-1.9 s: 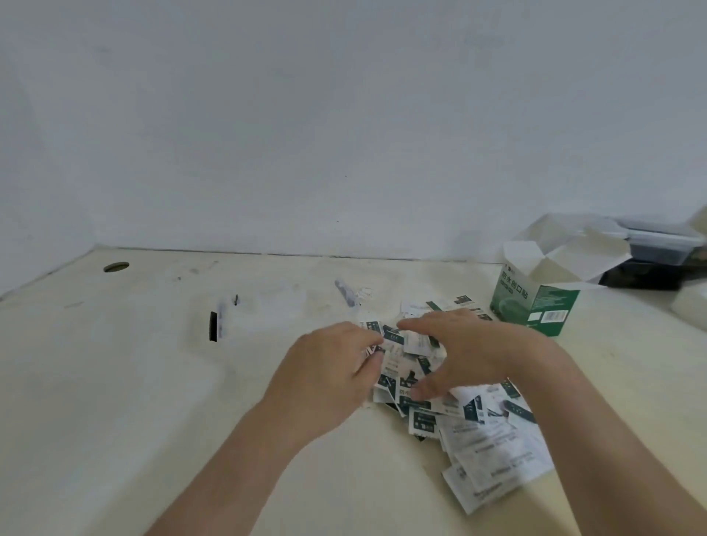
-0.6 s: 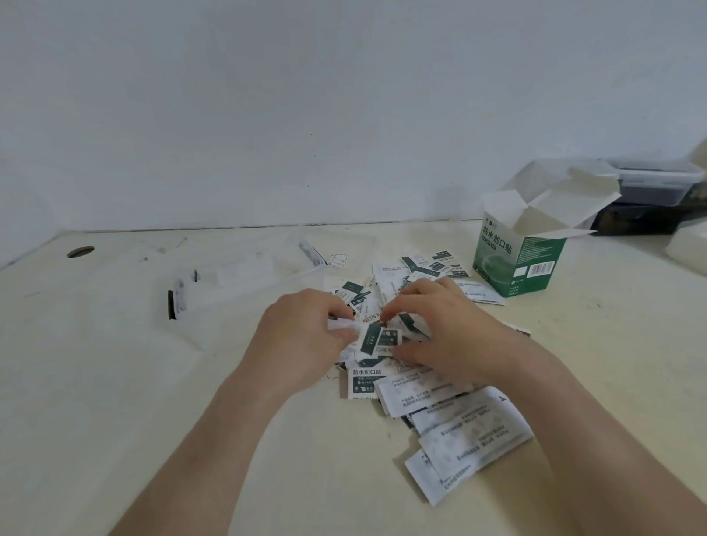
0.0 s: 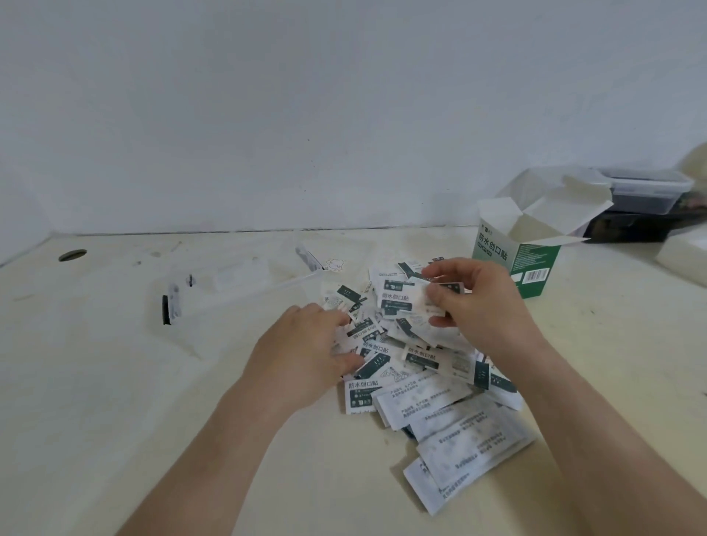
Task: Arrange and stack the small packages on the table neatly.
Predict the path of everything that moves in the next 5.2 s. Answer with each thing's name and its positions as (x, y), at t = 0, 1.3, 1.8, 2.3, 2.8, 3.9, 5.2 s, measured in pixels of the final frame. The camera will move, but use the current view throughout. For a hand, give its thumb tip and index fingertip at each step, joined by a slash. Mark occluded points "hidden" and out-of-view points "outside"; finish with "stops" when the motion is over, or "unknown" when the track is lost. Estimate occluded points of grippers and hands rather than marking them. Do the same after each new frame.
stack of white and green bandage packets: (411, 296) (370, 317) (375, 325) (399, 305) (388, 303) (380, 294) (371, 310)
left hand: (365, 346)/(351, 311) (353, 338)/(372, 294) (365, 341)/(388, 272) (389, 393)/(383, 359) (326, 292)/(333, 290) (393, 312)/(379, 238) (411, 360)/(409, 260)
right hand: (427, 286)/(420, 277) (387, 283)/(373, 303) (369, 325)/(356, 316) (400, 303)/(393, 292) (387, 303)/(385, 296) (388, 279)/(371, 282) (370, 298)/(358, 309)

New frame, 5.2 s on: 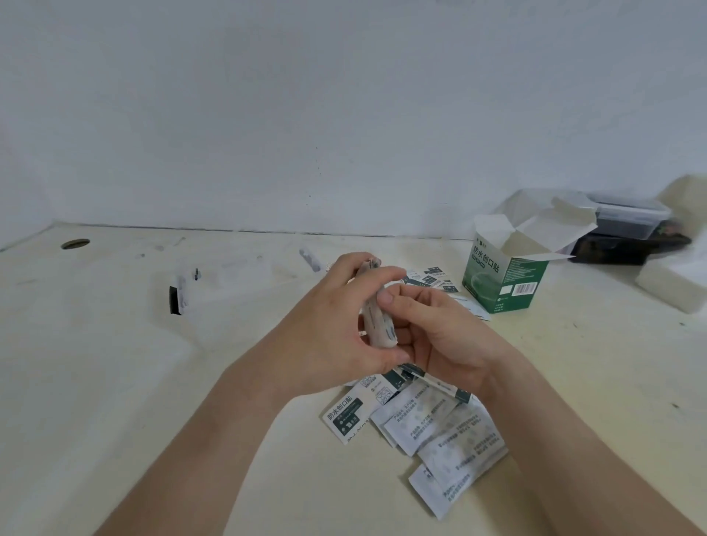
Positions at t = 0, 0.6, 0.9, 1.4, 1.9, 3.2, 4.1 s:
transparent storage box with black latches: (244, 291) (244, 291) (263, 296) (255, 299) (259, 300) (265, 296) (265, 296)
stack of white and green bandage packets: (377, 307) (359, 271) (265, 225) (238, 319) stops
stack of white and green bandage packets: hidden hidden hidden hidden hidden (414, 322) (400, 297)
left hand: (410, 357)/(412, 264) (220, 262)/(224, 248) (200, 281)/(214, 266) (199, 286)/(209, 275) (199, 276)/(207, 268) (359, 294)/(355, 298) (379, 300)/(375, 293)
right hand: (374, 297)/(362, 307) (360, 271)/(371, 263) (263, 232)/(282, 222) (236, 314)/(244, 315) (248, 300)/(252, 301) (395, 336)/(404, 305) (424, 270)/(415, 281)

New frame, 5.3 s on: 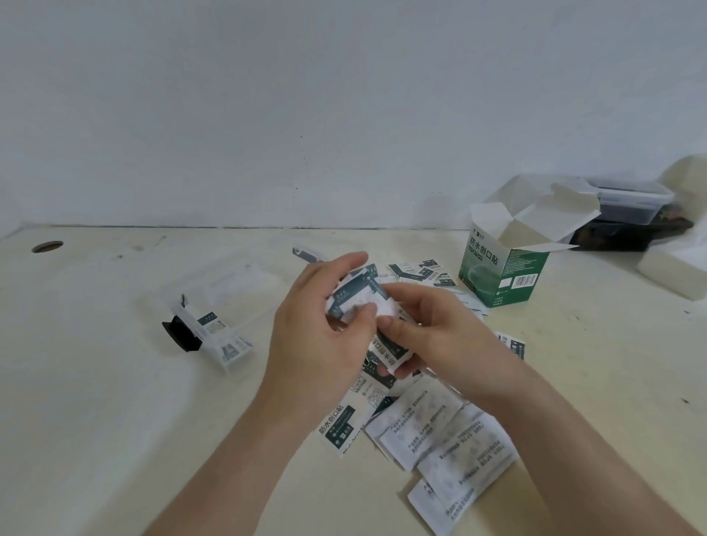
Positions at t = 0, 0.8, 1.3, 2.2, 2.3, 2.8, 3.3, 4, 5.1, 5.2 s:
stack of white and green bandage packets: (370, 315) (373, 338) (381, 333) (377, 317) (373, 312) (276, 254) (254, 298) (238, 325) hidden hidden
left hand: (371, 304)/(371, 250) (366, 283)/(382, 271) (411, 366)/(404, 258) (370, 307)/(368, 285) (359, 301)/(358, 283) (227, 253)/(237, 216) (188, 286)/(211, 282) (189, 285)/(209, 278) (385, 362)/(365, 330) (401, 402)/(377, 334)
right hand: (376, 315)/(356, 297) (356, 325)/(336, 351) (368, 308)/(341, 331) (378, 350)/(346, 330) (372, 342)/(342, 321) (277, 257)/(271, 253) (263, 291)/(268, 289) (224, 324)/(237, 318) (389, 367)/(374, 322) (400, 376)/(375, 326)

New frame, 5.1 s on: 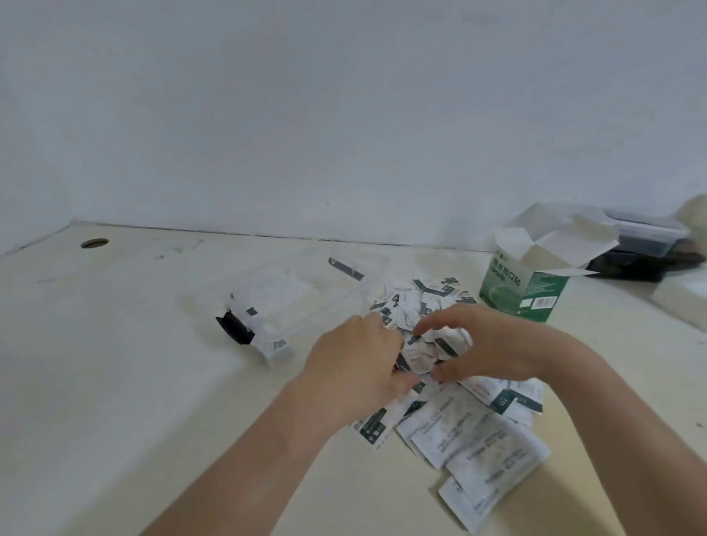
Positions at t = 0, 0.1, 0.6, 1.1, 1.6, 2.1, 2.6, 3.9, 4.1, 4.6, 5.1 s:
stack of white and green bandage packets: hidden hidden (453, 341) (453, 314) (418, 362) (440, 320) (407, 337) (449, 320) (451, 326) (431, 342) (427, 347)
left hand: (419, 369)/(398, 339) (432, 407)/(408, 343) (406, 386)/(399, 340) (413, 386)/(384, 347) (391, 378)/(380, 373) (385, 294)/(402, 317) (399, 302)/(406, 298) (448, 421)/(445, 389) (405, 367)/(430, 361) (409, 353)/(440, 315) (433, 370)/(438, 294)
right hand: (423, 373)/(407, 331) (431, 383)/(407, 336) (426, 355)/(438, 349) (447, 303)/(434, 305) (422, 369)/(392, 342) (428, 319)/(422, 303) (405, 318)/(383, 312) (447, 324)/(434, 320) (444, 315)/(432, 315) (421, 313)/(404, 329) (409, 346)/(399, 343)

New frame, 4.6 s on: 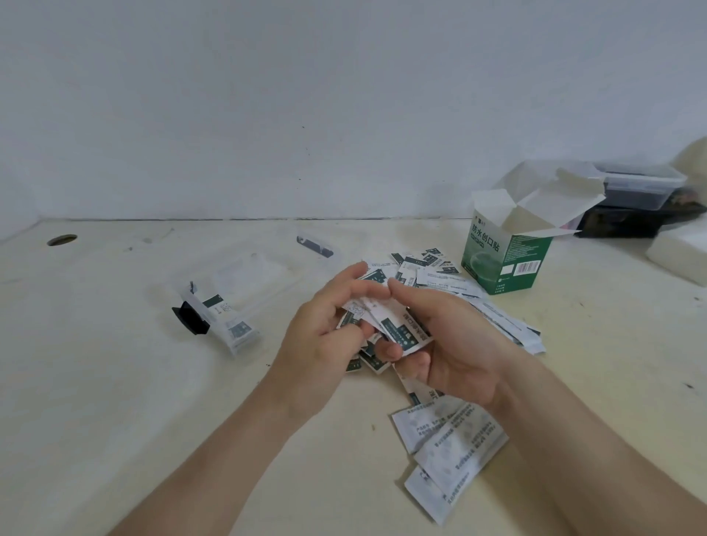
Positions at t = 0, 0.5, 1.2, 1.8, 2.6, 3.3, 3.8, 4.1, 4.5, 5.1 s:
stack of white and green bandage packets: (391, 318) (386, 323) (378, 306) (344, 311) (234, 229) (246, 302) stops
left hand: (366, 331)/(396, 289) (391, 348)/(393, 266) (412, 328)/(371, 243) (357, 295)/(362, 289) (176, 213)/(183, 188) (166, 313)/(203, 281) (154, 305)/(195, 260) (178, 276)/(222, 275) (378, 316)/(361, 311) (356, 283)/(362, 277)
right hand: (380, 288)/(361, 307) (367, 324)/(355, 321) (375, 318)/(344, 304) (343, 334)/(368, 332) (231, 244)/(255, 238) (240, 302)/(260, 294) (242, 275)/(254, 279) (277, 238)/(284, 246) (397, 326)/(397, 291) (387, 275)/(381, 265)

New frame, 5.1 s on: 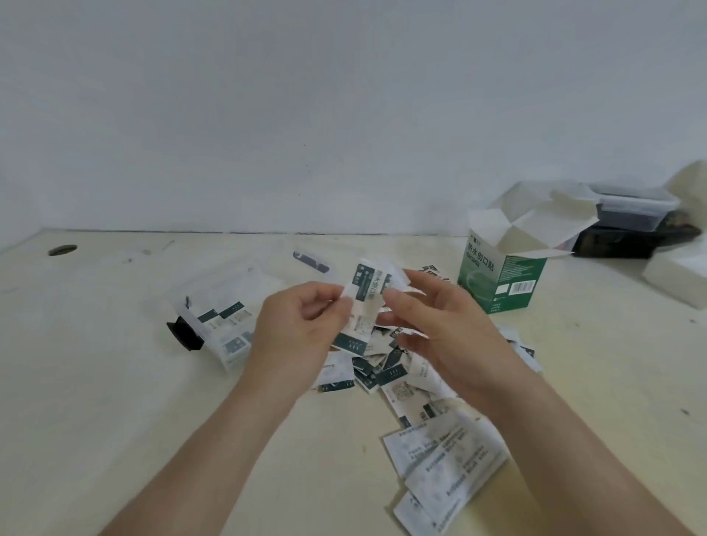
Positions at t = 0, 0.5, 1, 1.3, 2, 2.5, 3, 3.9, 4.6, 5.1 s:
stack of white and green bandage packets: (366, 305) (366, 320) (387, 299) (385, 304) (392, 310) (410, 308) (394, 339) (388, 323) (383, 350) (396, 365)
left hand: (349, 301)/(355, 296) (346, 290)/(350, 286) (383, 328)/(391, 322) (357, 290)/(357, 278) (356, 312)/(373, 301) (336, 333)/(348, 321) (362, 308)/(355, 297) (379, 328)/(364, 309) (388, 336)/(382, 268) (428, 424)/(406, 257)
right hand: (381, 294)/(375, 284) (367, 316)/(356, 318) (398, 286)/(369, 315) (385, 300)/(369, 309) (382, 307)/(369, 304) (396, 311)/(387, 336) (373, 286)/(351, 324) (368, 292)/(349, 318) (367, 295)/(338, 313) (365, 316)/(363, 332)

